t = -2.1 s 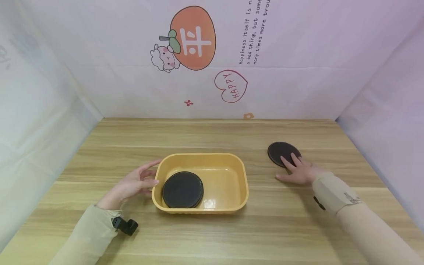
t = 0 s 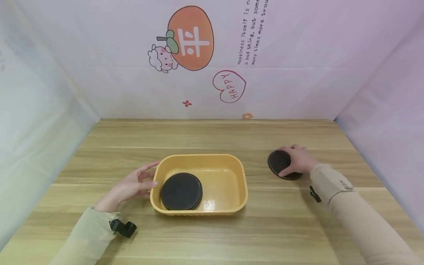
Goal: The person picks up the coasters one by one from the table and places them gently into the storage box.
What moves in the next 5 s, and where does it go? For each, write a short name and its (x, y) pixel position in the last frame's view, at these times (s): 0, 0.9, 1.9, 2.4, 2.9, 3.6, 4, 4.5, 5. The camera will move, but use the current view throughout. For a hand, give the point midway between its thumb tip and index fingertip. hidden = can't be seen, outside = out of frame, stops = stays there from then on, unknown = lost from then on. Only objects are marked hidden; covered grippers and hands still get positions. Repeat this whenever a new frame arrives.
round black coaster: (286, 164) (290, 170) (279, 165) (251, 152) (202, 156) (182, 179) (180, 185) (179, 188) (179, 189)
right hand: (282, 162) (302, 162) (299, 159) (269, 145) (220, 145) (195, 164) (192, 170) (193, 175) (193, 176)

